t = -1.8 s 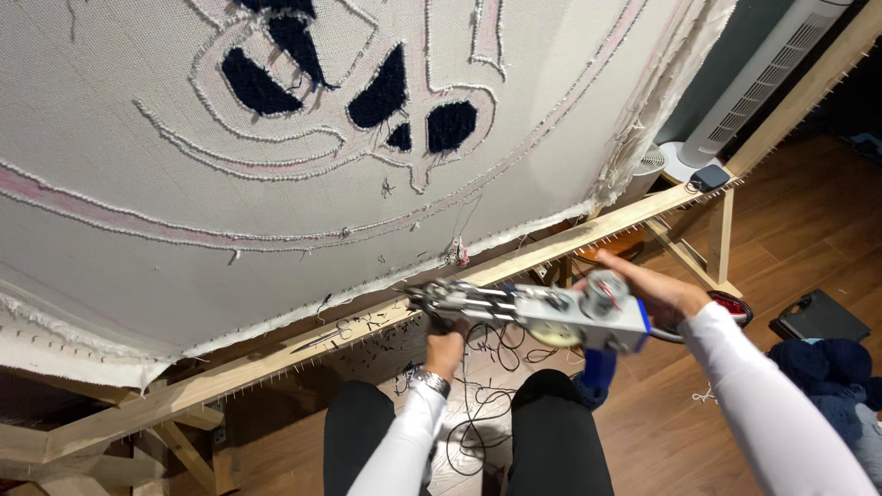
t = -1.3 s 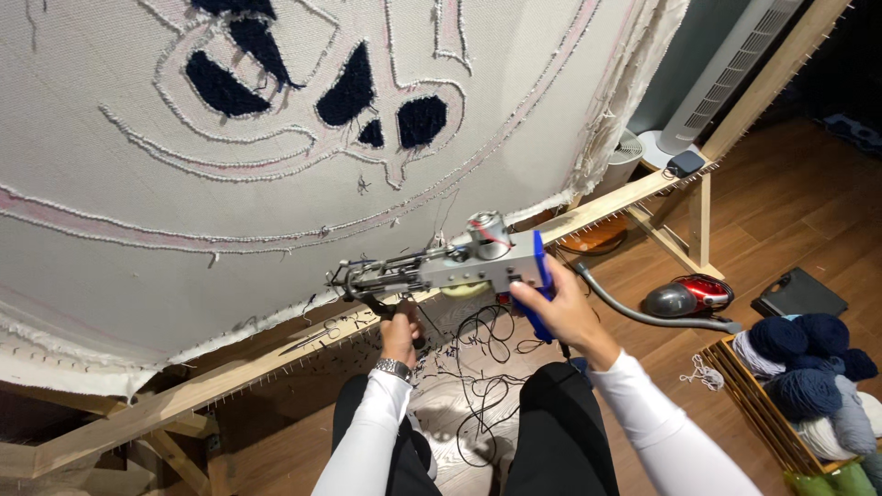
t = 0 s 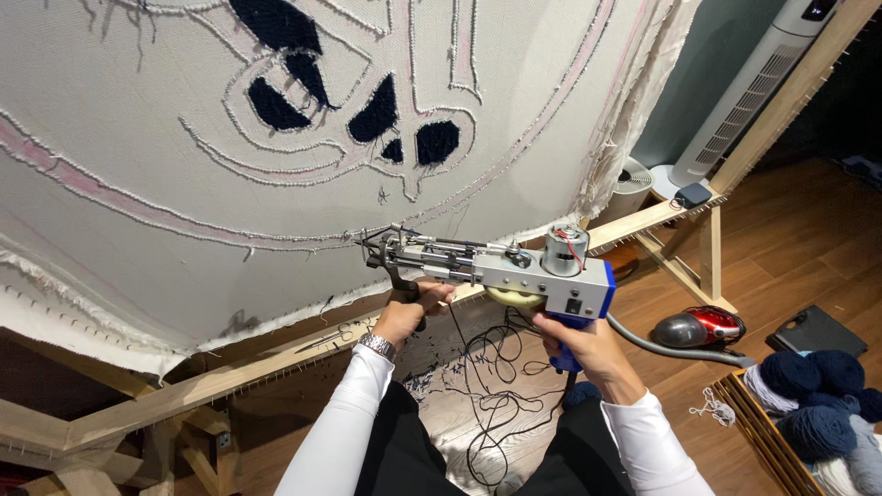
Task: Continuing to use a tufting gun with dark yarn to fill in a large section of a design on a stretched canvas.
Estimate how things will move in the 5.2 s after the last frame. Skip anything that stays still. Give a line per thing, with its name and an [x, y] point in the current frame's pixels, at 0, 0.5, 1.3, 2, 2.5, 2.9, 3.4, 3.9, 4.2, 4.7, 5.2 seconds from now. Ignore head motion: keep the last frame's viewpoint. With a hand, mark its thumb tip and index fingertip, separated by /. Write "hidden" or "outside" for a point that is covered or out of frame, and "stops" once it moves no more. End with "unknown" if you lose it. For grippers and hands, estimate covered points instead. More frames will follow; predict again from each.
silver and blue tufting gun: [524, 278] [539, 271] [544, 264] [546, 262] [548, 251] [538, 223] [512, 161] [510, 146] [502, 146] [495, 149] [469, 142]
left hand: [453, 296]/[452, 295] [454, 317]/[451, 320] [456, 335]/[453, 334] [456, 339]/[453, 341] [461, 284]/[450, 258] [450, 246]/[448, 237] [426, 188]/[427, 184] [426, 165]/[430, 169] [425, 166]/[429, 167] [425, 169]/[426, 170] [412, 160]/[412, 165]
right hand: [536, 322]/[548, 336] [553, 317]/[558, 322] [557, 312]/[562, 323] [560, 308]/[562, 310] [566, 299]/[565, 303] [577, 276]/[572, 268] [559, 200]/[528, 219] [517, 206]/[524, 214] [505, 205]/[510, 218] [495, 211]/[500, 219] [468, 200]/[475, 208]

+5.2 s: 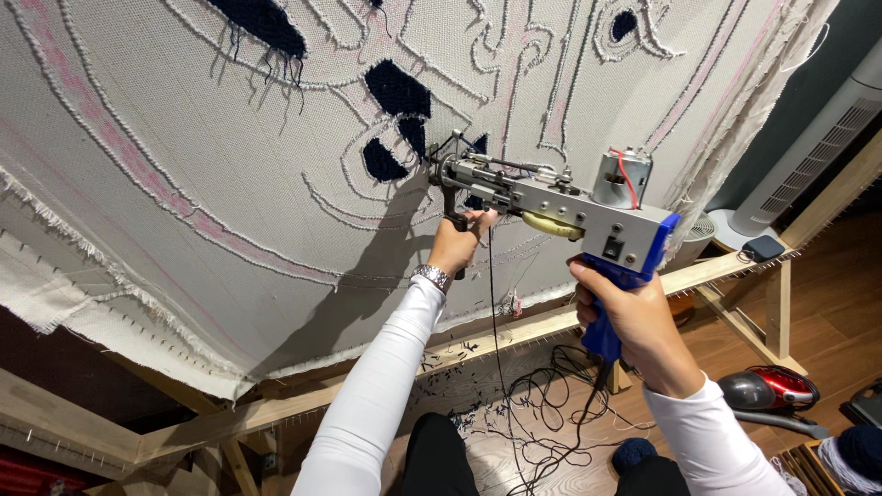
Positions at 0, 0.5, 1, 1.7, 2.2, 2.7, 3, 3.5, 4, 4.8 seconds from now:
silver and blue tufting gun: [565, 209] [545, 197] [548, 192] [554, 170] [588, 188] [623, 198] [631, 207] [597, 222] [633, 223] [624, 231]
left hand: [498, 218]/[495, 221] [492, 211]/[481, 209] [496, 206]/[475, 197] [501, 180]/[478, 169] [502, 213]/[506, 195] [525, 212]/[524, 211] [533, 225]/[527, 224] [519, 255]/[515, 250] [445, 177]/[445, 195] [500, 248]/[491, 221]
right hand: [570, 272]/[576, 280] [554, 261]/[556, 267] [557, 256]/[559, 262] [562, 235]/[565, 242] [593, 258]/[595, 262] [632, 275]/[617, 265] [641, 281]/[627, 275] [613, 290]/[614, 293] [642, 290]/[649, 292] [634, 299]/[647, 297]

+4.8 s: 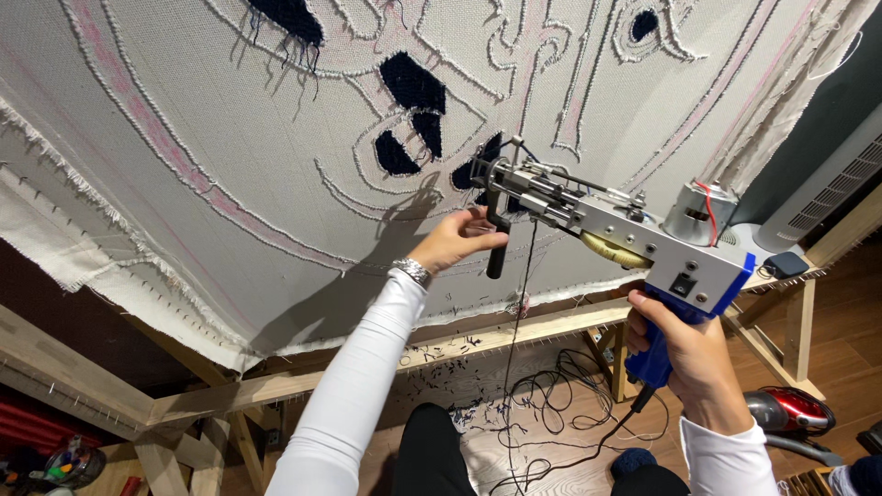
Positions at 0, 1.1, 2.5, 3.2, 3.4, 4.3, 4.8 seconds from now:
silver and blue tufting gun: [627, 234] [596, 222] [530, 203] [544, 197] [545, 196] [556, 171] [572, 182]
left hand: [503, 244]/[498, 218] [521, 235]/[517, 226] [494, 208]/[483, 208] [494, 206]/[478, 198] [494, 205]/[476, 196] [499, 184]/[478, 171] [516, 192]/[505, 176]
right hand: [632, 302]/[646, 302] [602, 288]/[607, 293] [545, 260]/[558, 259] [552, 261]/[552, 263] [553, 260]/[552, 262] [559, 245]/[562, 241] [574, 253]/[571, 248]

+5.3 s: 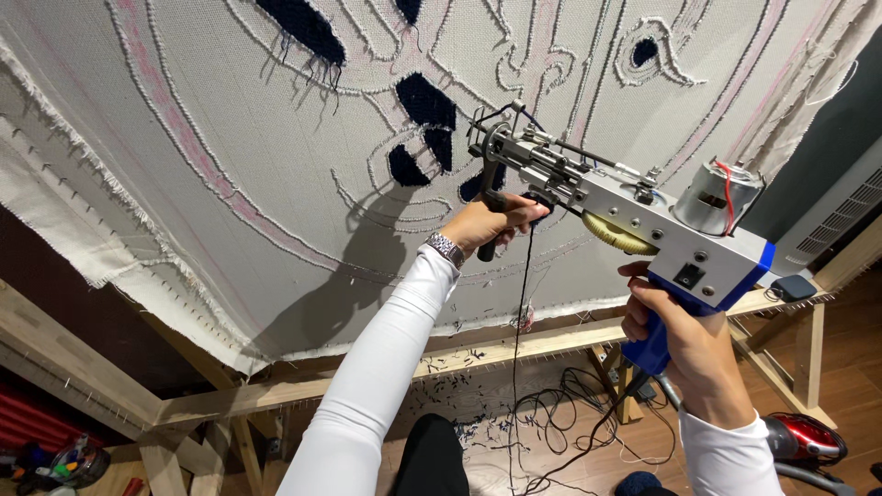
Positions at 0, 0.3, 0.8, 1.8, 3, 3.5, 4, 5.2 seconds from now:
silver and blue tufting gun: [628, 218] [607, 227] [586, 232] [548, 205] [568, 184] [615, 199] [624, 225] [603, 236]
left hand: [542, 218]/[544, 220] [536, 236]/[538, 231] [528, 243]/[523, 241] [506, 214]/[501, 211] [512, 192]/[507, 182] [532, 209]/[533, 195] [546, 228]/[555, 226] [534, 249]/[539, 249]
right hand: [636, 290]/[623, 280] [615, 299]/[607, 290] [592, 300]/[590, 295] [555, 270]/[556, 272] [570, 249]/[569, 246] [620, 275]/[608, 270] [634, 299]/[623, 289] [613, 304]/[604, 299]

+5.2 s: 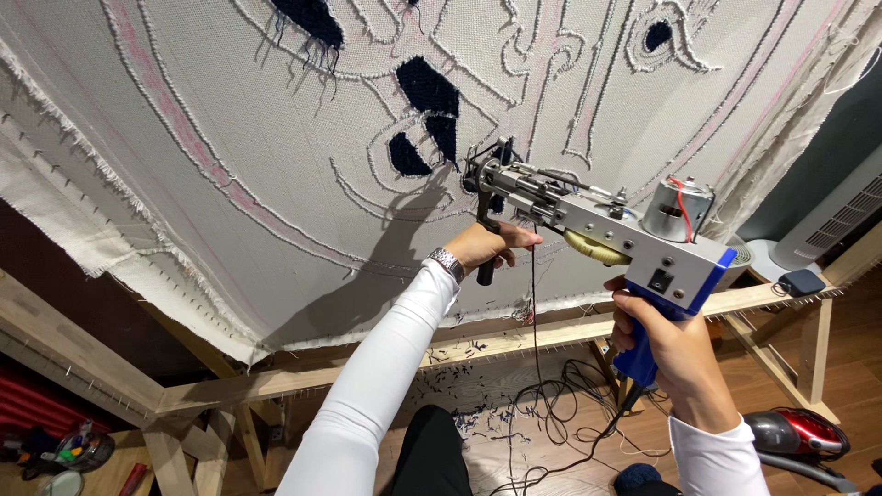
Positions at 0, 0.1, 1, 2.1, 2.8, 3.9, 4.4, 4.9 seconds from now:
silver and blue tufting gun: [608, 231] [603, 231] [573, 216] [563, 184] [574, 178] [604, 229] [587, 228] [562, 211]
left hand: [537, 243]/[542, 243] [536, 246]/[540, 244] [523, 227]/[521, 229] [512, 194]/[509, 184] [520, 188]/[518, 177] [541, 244]/[538, 239] [532, 245]/[532, 239] [523, 220]/[522, 219]
right hand: [617, 301]/[607, 296] [612, 301]/[606, 297] [575, 282]/[577, 281] [565, 255]/[564, 257] [574, 251]/[571, 244] [607, 305]/[602, 296] [592, 299]/[589, 293] [570, 277]/[568, 274]

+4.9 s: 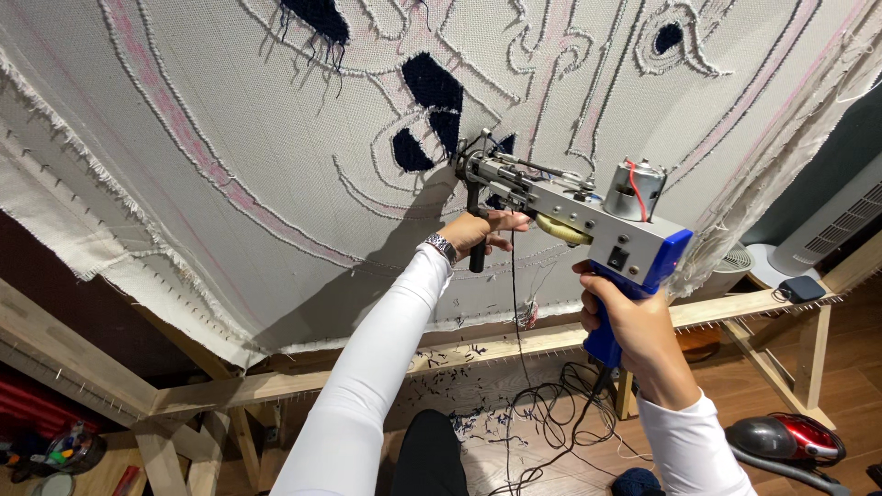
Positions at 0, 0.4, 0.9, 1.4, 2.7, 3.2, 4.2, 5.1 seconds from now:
silver and blue tufting gun: [572, 215] [553, 213] [566, 200] [577, 181] [611, 177] [662, 205] [608, 229] [562, 209]
left hand: [531, 223]/[529, 222] [518, 209]/[509, 207] [515, 206]/[517, 196] [522, 195]/[522, 184] [542, 182]/[544, 165] [562, 200]/[575, 200] [544, 247]/[545, 246] [520, 209]/[518, 212]
right hand: [581, 283]/[578, 280] [568, 279]/[563, 273] [572, 270]/[569, 269] [580, 258]/[578, 256] [610, 251]/[612, 255] [663, 291]/[649, 272] [613, 302]/[610, 296] [566, 278]/[563, 272]

